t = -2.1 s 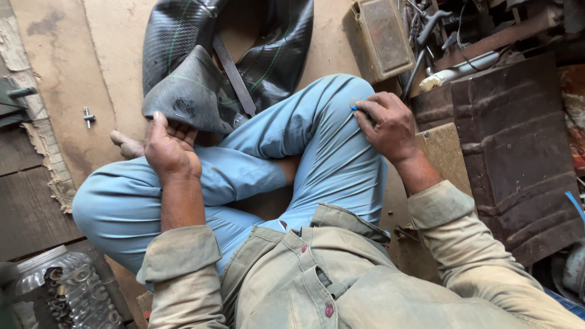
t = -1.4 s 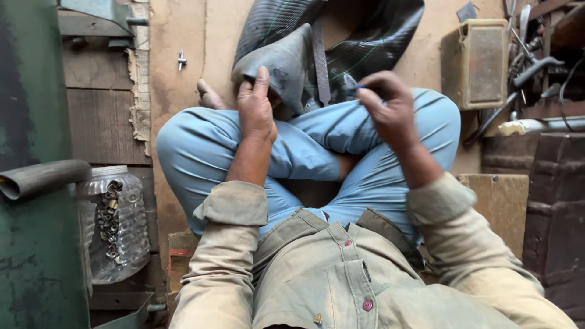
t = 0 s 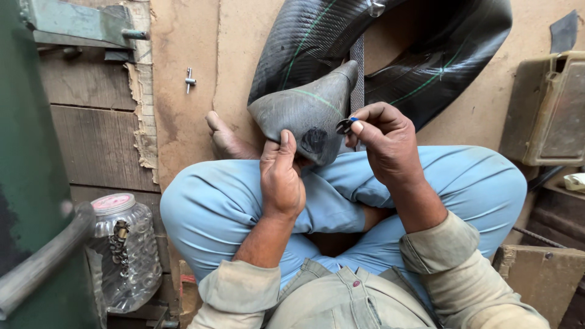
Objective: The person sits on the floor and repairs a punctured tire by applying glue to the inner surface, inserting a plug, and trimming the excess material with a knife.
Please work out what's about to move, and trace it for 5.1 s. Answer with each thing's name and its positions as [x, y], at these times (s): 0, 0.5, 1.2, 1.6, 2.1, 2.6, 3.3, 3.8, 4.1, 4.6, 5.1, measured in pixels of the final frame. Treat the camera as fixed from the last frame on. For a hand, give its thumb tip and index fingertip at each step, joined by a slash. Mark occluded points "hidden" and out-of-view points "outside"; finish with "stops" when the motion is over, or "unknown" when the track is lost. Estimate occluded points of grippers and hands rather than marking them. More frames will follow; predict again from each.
black rubber inner tube: [343, 69] [341, 73] [343, 74] [337, 77] [334, 77] [333, 76] [333, 75] [342, 72] [344, 66] [346, 82] [358, 77]
small black patch with blue backing: [346, 125] [339, 136] [335, 133] [319, 140] [315, 140] [312, 145] [337, 126] [334, 171] [335, 216] [350, 254] [347, 226]
left hand: [284, 133]/[300, 127] [284, 134]/[302, 129] [280, 132]/[296, 130] [282, 133]/[296, 138] [285, 132]/[296, 145] [284, 132]/[296, 146] [278, 128]/[290, 140] [271, 121]/[287, 114] [273, 122]/[287, 113] [276, 130]/[288, 122] [286, 140]/[295, 129]
right hand: [357, 125]/[356, 118] [349, 133]/[348, 126] [345, 132]/[345, 125] [328, 142]/[330, 136] [324, 142]/[326, 137] [321, 149]/[322, 144] [348, 126]/[349, 120] [342, 174]/[351, 172] [355, 211]/[358, 211] [372, 255]/[371, 254] [363, 225]/[366, 227]

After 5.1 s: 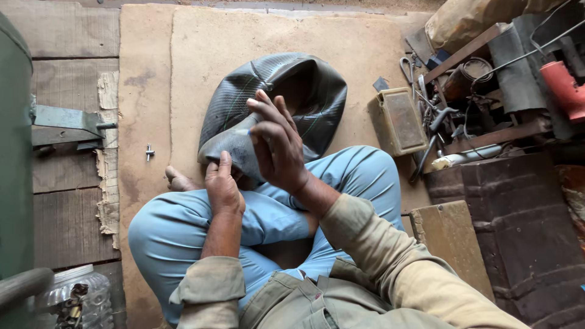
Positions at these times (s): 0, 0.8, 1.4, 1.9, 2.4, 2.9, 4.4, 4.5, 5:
black rubber inner tube: [256, 105] [252, 117] [251, 117] [248, 111] stops
small black patch with blue backing: [247, 133] [224, 102] [223, 100] [226, 98] [257, 137] [262, 137] [244, 149] stops
left hand: [222, 153]/[228, 148] [215, 148]/[225, 142] [213, 147]/[227, 140] [216, 148]/[228, 142] [218, 148]/[232, 143] [220, 146]/[233, 142] [233, 150]/[236, 148] [238, 153]/[236, 146] [243, 152]/[238, 150]
right hand: [255, 132]/[255, 128] [230, 102]/[231, 97] [229, 101]/[231, 95] [232, 99]/[232, 94] [262, 133]/[262, 132] [267, 134]/[266, 131] [251, 149]/[251, 144] stops

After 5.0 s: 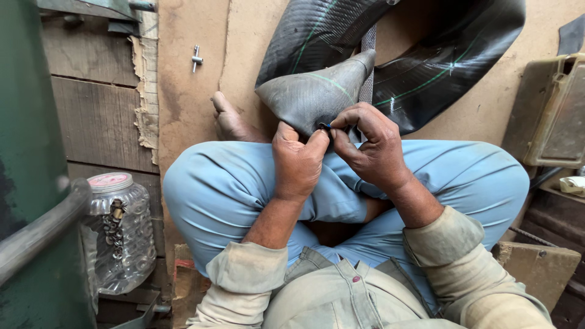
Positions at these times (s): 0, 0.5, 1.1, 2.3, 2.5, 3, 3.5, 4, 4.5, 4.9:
black rubber inner tube: [352, 59] [353, 61] [354, 62] [356, 65] [352, 68] [368, 67] [363, 66] [358, 76] [359, 63] [358, 70]
small black patch with blue backing: [325, 127] [325, 127] [327, 128] [370, 181] [345, 236] [333, 205] [327, 189] [336, 184] [328, 188] [321, 190]
left hand: [324, 128]/[317, 122] [316, 126]/[316, 128] [295, 108]/[308, 127] [288, 106]/[304, 95] [286, 107]/[303, 98] [286, 107]/[304, 96] [282, 106]/[300, 94] [279, 112]/[298, 100] [285, 106]/[305, 98] [282, 111]/[305, 105]
right hand: [336, 131]/[338, 124] [335, 131]/[337, 124] [338, 131]/[343, 126] [385, 182]/[394, 184] [358, 240]/[365, 252] [318, 215]/[328, 210] [336, 194]/[340, 188] [349, 187]/[353, 179] [386, 226]/[397, 228] [333, 195]/[336, 190]

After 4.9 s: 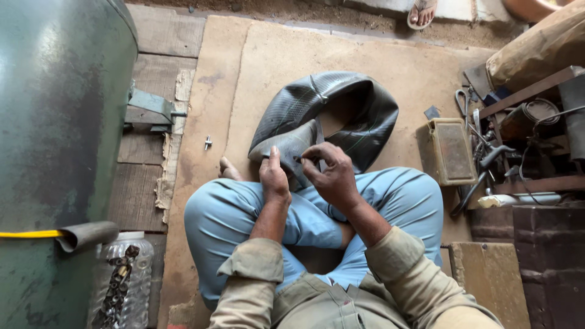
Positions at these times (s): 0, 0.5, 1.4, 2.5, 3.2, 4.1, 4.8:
small black patch with blue backing: [298, 159] [300, 156] [304, 151] [311, 148] [311, 147] [301, 156] [295, 158]
right hand: [305, 161]/[306, 157] [331, 129]/[332, 128] [309, 152]/[309, 150] [318, 149]/[317, 146] [318, 146]/[317, 144] [307, 154]/[306, 152] [301, 156]/[301, 153]

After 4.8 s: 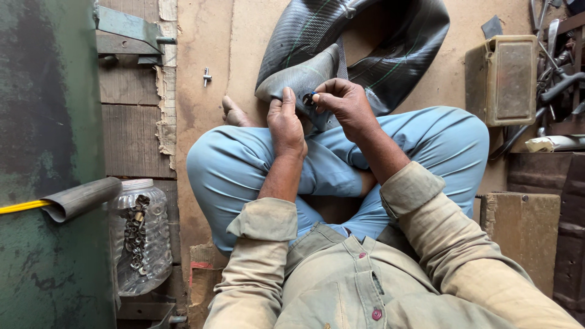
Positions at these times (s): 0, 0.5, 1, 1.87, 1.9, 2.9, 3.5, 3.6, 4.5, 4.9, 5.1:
left hand: [284, 89]/[296, 94] [284, 88]/[295, 93] [284, 88]/[295, 96] [284, 88]/[295, 98] [284, 88]/[294, 98] [304, 97]/[300, 94] [310, 98]/[302, 92] [310, 97]/[301, 92] [299, 94]/[299, 98] [283, 84]/[298, 91] [282, 85]/[297, 94]

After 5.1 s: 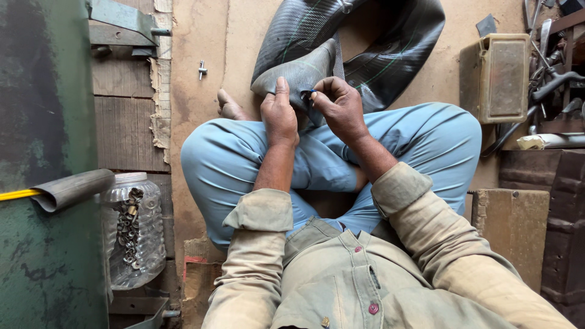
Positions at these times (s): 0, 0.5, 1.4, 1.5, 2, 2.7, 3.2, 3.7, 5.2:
black rubber inner tube: [331, 49] [332, 49] [334, 49] [335, 46] [375, 4] [361, 36] [379, 27] [386, 30] [386, 30]
flat metal file: [338, 63] [338, 63] [338, 63] [338, 63] [358, 42] [467, 18] [460, 53] [436, 68] [436, 68]
left hand: [278, 79]/[293, 88] [288, 84]/[295, 89] [308, 90]/[301, 85] [305, 89]/[298, 92] [347, 3]/outside [298, 63]/[297, 72] [323, 71]/[301, 83] [338, 83]/[310, 51] [333, 91]/[302, 54]
right hand: [314, 94]/[315, 93] [313, 93]/[314, 91] [444, 41]/[450, 20] [400, 58]/[403, 49] [340, 66]/[357, 56] [476, 76]/[484, 63] [460, 102]/[475, 91] [508, 89]/[509, 98] outside

